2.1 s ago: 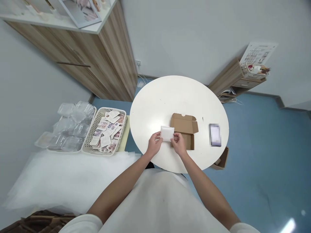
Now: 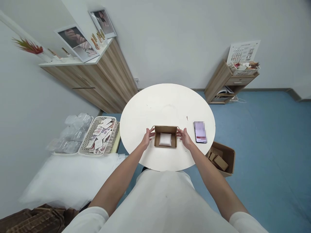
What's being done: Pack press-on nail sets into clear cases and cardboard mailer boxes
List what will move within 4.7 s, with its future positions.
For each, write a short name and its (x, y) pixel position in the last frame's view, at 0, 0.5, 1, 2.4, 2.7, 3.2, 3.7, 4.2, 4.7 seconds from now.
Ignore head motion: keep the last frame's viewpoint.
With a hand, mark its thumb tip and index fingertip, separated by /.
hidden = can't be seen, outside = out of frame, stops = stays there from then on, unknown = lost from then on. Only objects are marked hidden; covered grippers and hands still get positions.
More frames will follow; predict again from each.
brown cardboard mailer box: (166, 137) (166, 141) (165, 142) (164, 139) (165, 143) (165, 147) (170, 146) (176, 149) (207, 164)
left hand: (147, 129)/(154, 129) (157, 141)/(155, 135) (160, 151)/(156, 141) (153, 138)/(155, 137) (153, 142)/(153, 139) (156, 150)/(155, 145) (157, 151)/(154, 143) (167, 151)/(165, 142) unknown
right hand: (186, 129)/(175, 130) (179, 139)/(177, 136) (173, 152)/(174, 142) (176, 138)/(175, 134) (176, 144)/(176, 137) (175, 154)/(176, 146) (174, 150)/(178, 144) (183, 153)/(187, 147) (241, 175)/(247, 172)

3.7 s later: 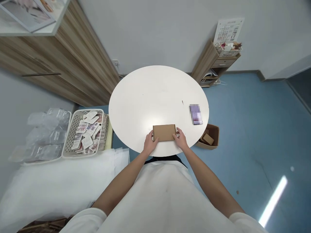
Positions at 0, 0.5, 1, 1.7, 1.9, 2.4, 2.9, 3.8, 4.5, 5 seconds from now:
brown cardboard mailer box: (164, 133) (170, 135) (198, 143) (207, 138) stops
card of brown press-on nails: hidden hidden hidden hidden hidden hidden hidden (83, 144) (78, 147) (91, 154)
left hand: (157, 138)/(152, 131) (168, 138)/(164, 129) unknown
right hand: (174, 135)/(177, 129) (184, 137)/(186, 131) (231, 146)/(234, 143) (225, 141)/(225, 135) (218, 135)/(216, 129) (165, 149)/(162, 146) (111, 156)/(108, 153) (91, 142)/(88, 140) (81, 148)/(85, 145) (94, 160)/(95, 155)

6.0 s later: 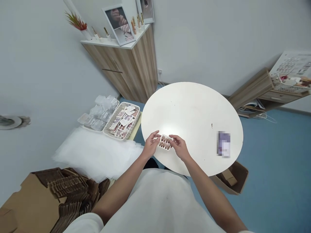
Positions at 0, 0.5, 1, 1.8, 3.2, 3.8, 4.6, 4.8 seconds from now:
card of brown press-on nails: (166, 142) (161, 136) (151, 129) (148, 129) (148, 122) stops
left hand: (160, 139)/(160, 132) (158, 143)/(161, 129) (149, 134)/(150, 123) (147, 133)/(146, 126) (144, 133)/(146, 126) (144, 132)/(146, 125) (144, 140)/(143, 134) (142, 148)/(142, 143)
right hand: (170, 141)/(169, 137) (166, 134)/(165, 130) (154, 135)/(154, 126) (151, 133)/(149, 128) (147, 134)/(148, 128) (147, 133)/(148, 127) (153, 143)/(152, 135) (152, 147)/(149, 141)

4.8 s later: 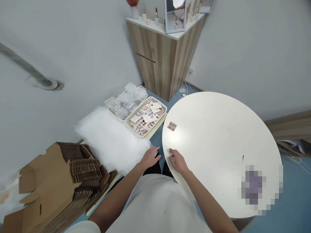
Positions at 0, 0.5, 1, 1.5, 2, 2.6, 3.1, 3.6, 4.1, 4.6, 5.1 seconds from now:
clear hinged plastic case: hidden hidden hidden hidden (135, 97) (131, 107) (137, 145) (170, 172) (205, 169) (216, 172) (218, 176)
left hand: (160, 155)/(161, 148) (135, 155)/(135, 144) (125, 137)/(125, 127) (126, 98)/(130, 99) (129, 98)/(132, 99) (128, 108)/(126, 105) (133, 142)/(134, 135) (166, 170)/(166, 165) (199, 169)/(195, 163) (216, 171)/(216, 169) (209, 185)/(217, 163)
right hand: (171, 158)/(169, 150) (148, 147)/(145, 144) (132, 133)/(131, 130) (138, 101)/(140, 97) (138, 99)/(141, 97) (135, 105)/(139, 101) (141, 143)/(145, 135) (176, 167)/(177, 159) (212, 181)/(214, 172) (220, 181)/(222, 174) (226, 184)/(226, 182)

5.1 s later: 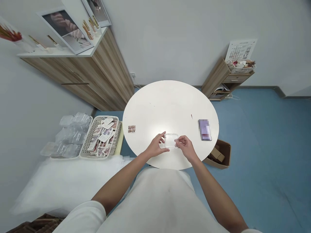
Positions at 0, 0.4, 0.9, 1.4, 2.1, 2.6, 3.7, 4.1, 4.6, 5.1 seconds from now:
clear hinged plastic case: (171, 140) (169, 141) (169, 140) (169, 138) (170, 139) (167, 140) (168, 139) (170, 133) stops
left hand: (168, 151)/(166, 133) (166, 150)/(166, 135) (167, 150)/(166, 135) (168, 148)/(166, 134) (166, 152)/(165, 146) (164, 149)/(162, 143) (165, 150)/(165, 145) (167, 145)/(168, 141) (167, 145)/(166, 138) (165, 147)/(163, 140)
right hand: (176, 142)/(179, 141) (174, 152)/(174, 140) (173, 148)/(175, 140) (173, 146)/(175, 137) (176, 134)/(172, 136) (175, 147)/(174, 143) (173, 150)/(172, 146) (176, 144)/(173, 143) (176, 143)/(174, 139) (178, 142)/(179, 138)

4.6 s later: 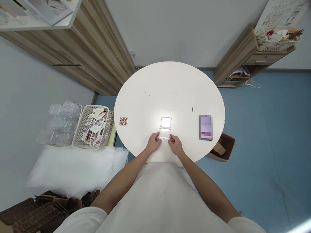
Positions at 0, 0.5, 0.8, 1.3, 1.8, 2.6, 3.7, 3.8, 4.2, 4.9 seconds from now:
card of brown press-on nails: (123, 120) (123, 120) (123, 120) (124, 121) (125, 121) (139, 132) (165, 133) (165, 133) (163, 135) (144, 146)
clear hinged plastic case: (165, 128) (165, 128) (165, 128) (165, 128) (165, 128) (165, 128) (165, 128) (165, 128) (164, 129) (145, 139)
left hand: (160, 141)/(161, 133) (158, 142)/(157, 134) (130, 135)/(131, 131) (122, 126)/(120, 116) (123, 126)/(122, 117) (136, 137)/(137, 126) (161, 139)/(163, 129) (161, 139)/(163, 128) (162, 139)/(160, 132) (137, 145)/(143, 139)
right hand: (170, 141)/(168, 135) (172, 140)/(174, 135) (151, 139)/(153, 134) (127, 126)/(130, 117) (129, 126)/(130, 118) (144, 138)/(145, 126) (168, 139)/(168, 129) (168, 139)/(169, 129) (167, 140)/(169, 131) (148, 151)/(153, 138)

